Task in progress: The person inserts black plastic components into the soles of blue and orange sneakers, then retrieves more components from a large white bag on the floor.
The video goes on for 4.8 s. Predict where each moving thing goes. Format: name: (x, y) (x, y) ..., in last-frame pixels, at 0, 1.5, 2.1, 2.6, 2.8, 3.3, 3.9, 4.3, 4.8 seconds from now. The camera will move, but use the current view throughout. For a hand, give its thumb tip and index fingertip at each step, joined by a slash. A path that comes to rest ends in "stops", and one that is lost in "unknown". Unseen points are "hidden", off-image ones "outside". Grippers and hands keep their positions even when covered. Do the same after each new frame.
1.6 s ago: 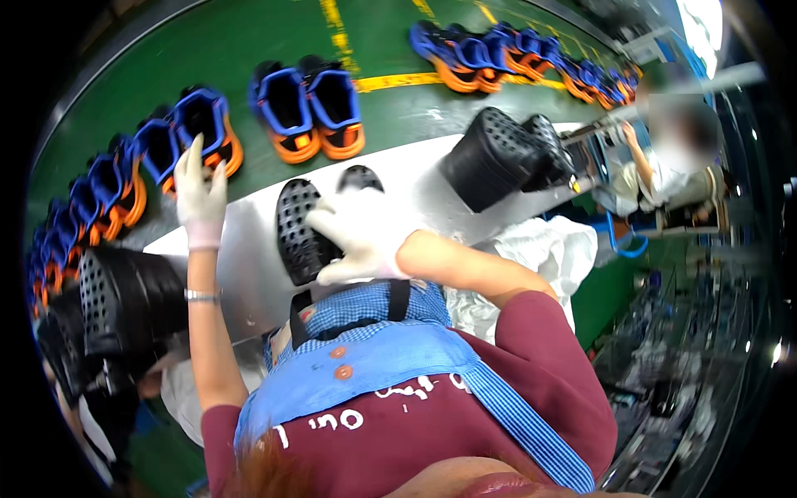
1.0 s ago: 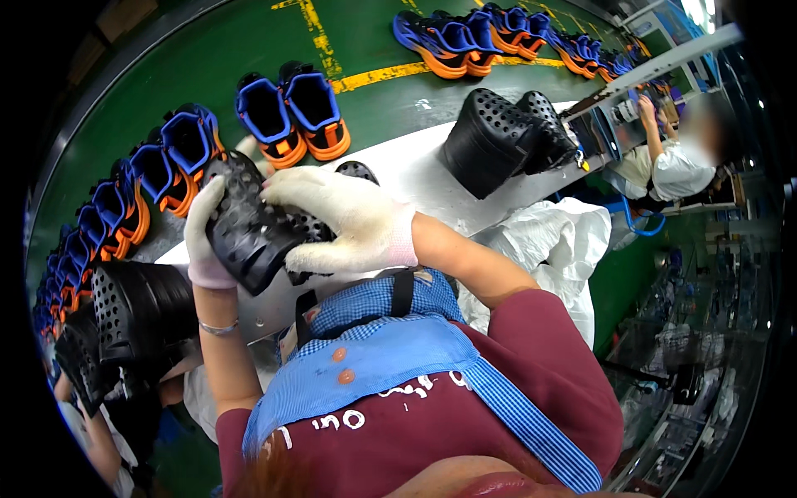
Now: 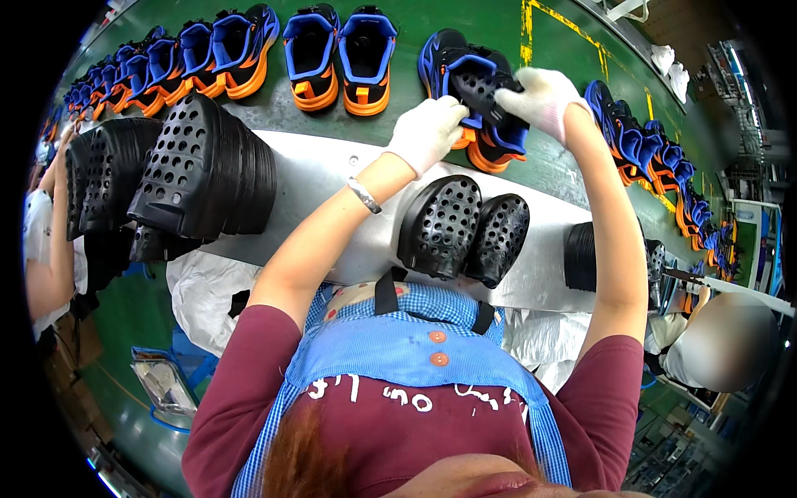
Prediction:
blue and orange sneaker: (446, 77) (423, 65) (432, 75) (421, 79) (421, 75) (414, 75) (407, 72) (400, 70) (400, 71)
left hand: (460, 131)/(462, 118) (445, 143)/(434, 131) (415, 134)/(417, 120) (429, 126)/(414, 123) (421, 123)/(406, 119) (411, 120)/(401, 117) (403, 126)/(390, 119) (394, 117)/(384, 114) (391, 117)/(381, 114)
right hand: (501, 99)/(518, 99) (435, 80)/(437, 73) (449, 120)/(456, 107) (529, 250)/(537, 234) (507, 249)/(513, 232) (499, 249)/(503, 229) (504, 247)/(505, 230) (592, 257)/(611, 233) (678, 442)/(697, 442)

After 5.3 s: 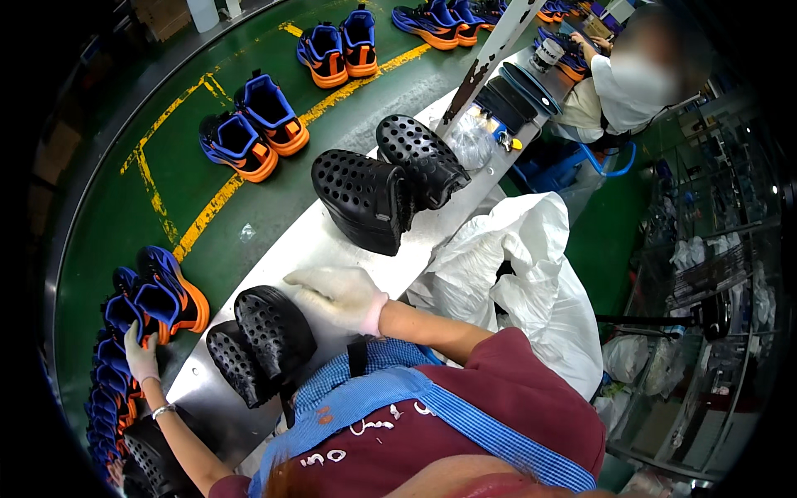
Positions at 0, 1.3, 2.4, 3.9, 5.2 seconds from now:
black perforated plastic insert: (270, 326) (270, 326) (277, 305) (277, 297) (194, 356)
blue and orange sneaker: (171, 291) (167, 286) (194, 246) (186, 260) (123, 351)
left hand: (153, 339)/(137, 324) (182, 292)/(176, 305) (224, 265)/(220, 273) (211, 276)/(205, 282) (143, 391)/(158, 351)
right hand: (300, 296)/(291, 280) (314, 279)/(305, 263) (283, 346)/(268, 309) (288, 358)/(277, 330) (212, 426)/(169, 394)

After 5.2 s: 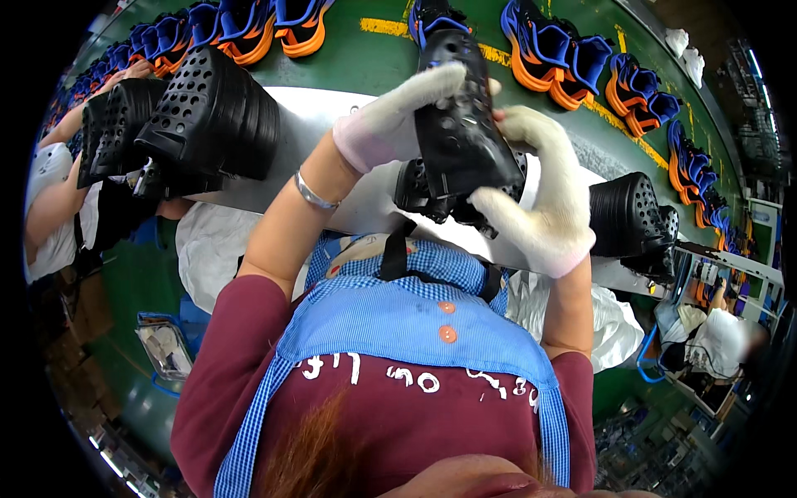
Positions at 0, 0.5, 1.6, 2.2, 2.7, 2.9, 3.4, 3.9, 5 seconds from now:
black perforated plastic insert: (461, 122) (431, 77) (445, 25) hidden hidden hidden hidden hidden hidden
black perforated plastic insert: (421, 189) (421, 189) (421, 189) (421, 189) (421, 189) (421, 189) (445, 170) (426, 114) (519, 108)
blue and orange sneaker: (436, 21) (436, 21) (450, 49) (429, 32) (442, 58) (395, 44) (362, 15) (317, 22) (317, 22)
blue and orange sneaker: (536, 47) (536, 47) (536, 47) (536, 47) (536, 47) (536, 47) (536, 47) (536, 47) (457, 46)
left hand: (448, 72)/(491, 85) (422, 62)/(436, 57) (444, 18)/(435, 12) (469, 87)/(452, 91) (466, 79)/(443, 77) (414, 72)/(399, 61) (369, 44)/(363, 19) (468, 55)/(491, 75) (483, 14)/outside
right hand: (475, 198)/(507, 130) (444, 117)/(480, 105) (444, 38)/(458, 38) (431, 40)/(439, 39) (439, 44)/(450, 38) (448, 169)/(461, 126) (438, 225)/(464, 187) (482, 213)/(521, 149) (541, 131)/(554, 124)

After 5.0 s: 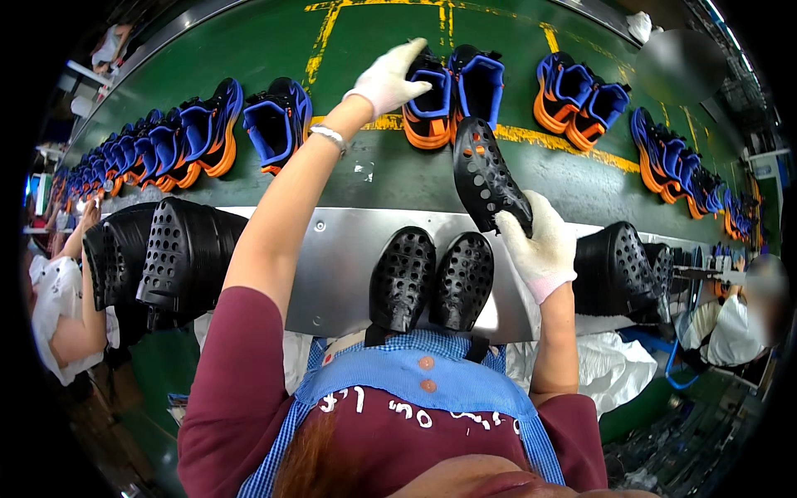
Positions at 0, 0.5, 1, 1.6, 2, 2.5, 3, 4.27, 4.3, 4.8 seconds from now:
black perforated plastic insert: (488, 174) (469, 167) (430, 131) hidden hidden hidden hidden hidden hidden hidden
black perforated plastic insert: (464, 279) (464, 279) (464, 279) (464, 279) (464, 279) (464, 279) (472, 279) (433, 198) (435, 195) (494, 139)
blue and orange sneaker: (427, 103) (420, 140) (410, 148) (395, 121) (390, 123) (389, 135) (364, 168) (319, 145) stops
blue and orange sneaker: (476, 85) (476, 85) (476, 85) (476, 85) (476, 85) (476, 85) (476, 85) (476, 85) (476, 85) (428, 77)
left hand: (428, 83)/(420, 44) (426, 91)/(420, 85) (410, 124)/(400, 120) (440, 180)/(429, 179) (429, 183)/(425, 176) (421, 177)/(403, 176) (372, 174)/(376, 137) (444, 207)/(457, 196) (442, 201)/(456, 189) (435, 137)/(427, 99)
right hand: (501, 216)/(517, 200) (493, 177)/(507, 174) (434, 130)/(456, 129) (413, 119)/(419, 124) (402, 123)/(412, 122) (416, 174)/(436, 164) (469, 323)/(485, 288) (456, 267)/(480, 226) (456, 259)/(482, 224) (507, 184)/(526, 184)

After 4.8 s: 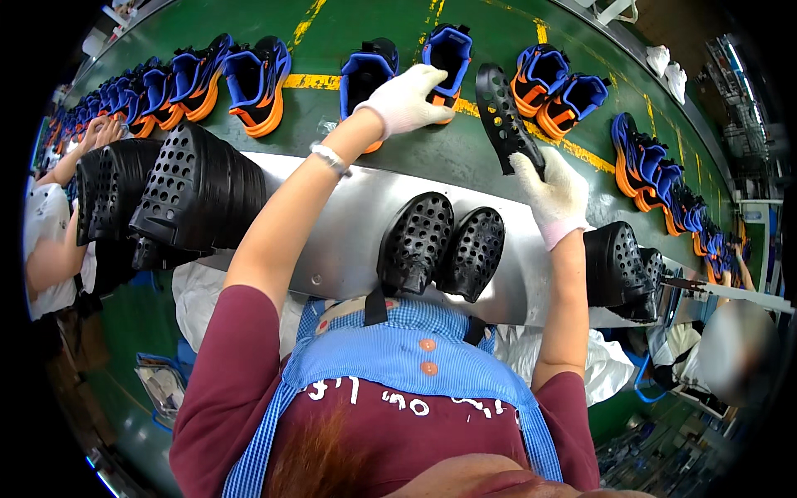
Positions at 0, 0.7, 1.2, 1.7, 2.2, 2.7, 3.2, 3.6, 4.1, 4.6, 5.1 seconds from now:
black perforated plastic insert: (504, 118) (456, 96) hidden hidden hidden hidden hidden hidden hidden hidden hidden
black perforated plastic insert: (417, 242) (417, 242) (417, 242) (417, 242) (417, 242) (417, 242) (395, 225) (411, 234) (407, 179) (400, 171) (420, 166)
blue and orange sneaker: (446, 62) (436, 91) (431, 91) (427, 91) (424, 95) (413, 91) (334, 80) stops
blue and orange sneaker: (538, 78) (538, 78) (538, 78) (538, 78) (516, 76) (493, 138) stops
blue and orange sneaker: (573, 105) (573, 105) (573, 105) (573, 105) (556, 94) (544, 142) stops
left hand: (448, 113)/(445, 79) (457, 144)/(455, 133) (454, 153)/(441, 150) (447, 143)/(428, 147) (438, 149)/(418, 145) (422, 131)/(419, 102) (379, 133)/(384, 112) (400, 121)/(422, 129) (399, 115)/(445, 117) (403, 94)/(415, 104) (432, 82)/(429, 104)
right hand: (510, 158)/(526, 164) (462, 92)/(490, 98) (425, 83)/(436, 87) (434, 87)/(442, 91) (506, 105)/(518, 101) (473, 220)/(482, 194) (393, 280)/(417, 250) (419, 286)/(450, 250) (438, 233)/(457, 198) (418, 228)/(453, 210) (435, 214)/(459, 207)

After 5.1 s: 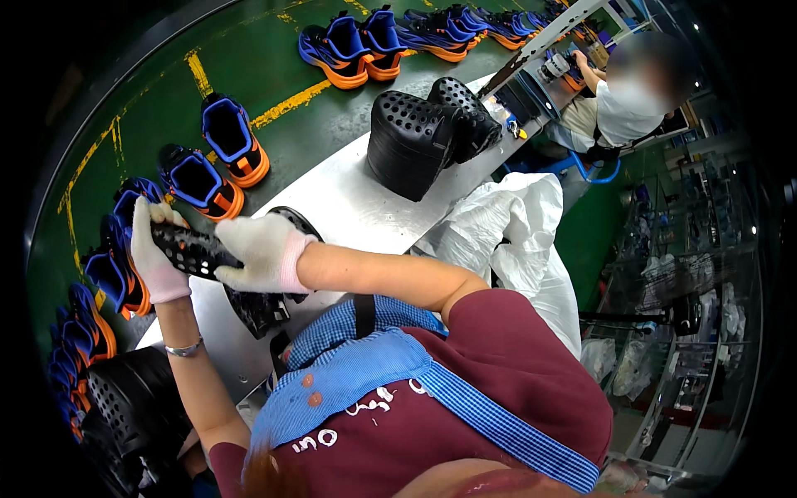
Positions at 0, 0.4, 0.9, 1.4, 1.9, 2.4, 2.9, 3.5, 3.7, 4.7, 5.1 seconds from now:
black perforated plastic insert: (196, 251) (231, 196) (174, 196) hidden hidden hidden hidden hidden hidden hidden hidden
blue and orange sneaker: (199, 183) (199, 183) (173, 215) (167, 218) (161, 208) (155, 205) (174, 219) (173, 218) (174, 218) (166, 220) (165, 220)
blue and orange sneaker: (234, 139) (234, 139) (234, 139) (234, 139) (234, 139) (234, 139) (190, 165) stops
left hand: (143, 200)/(157, 212) (178, 181)/(155, 162) (158, 170)/(153, 167) (194, 244)/(183, 227) (212, 240)/(205, 230) (213, 244)/(208, 247) (206, 236)/(200, 249) (201, 242)/(189, 251) (200, 239)/(187, 250) (195, 241)/(184, 253) (193, 244)/(182, 255)
right hand: (223, 274)/(238, 247) (243, 210)/(265, 187) (181, 200)/(189, 182) (178, 222)/(173, 217) (175, 222)/(168, 218) (167, 232)/(161, 227) (210, 212)/(215, 205) (336, 250)/(332, 243) (339, 249)/(334, 242) (343, 244)/(338, 238) (346, 245)/(339, 236)

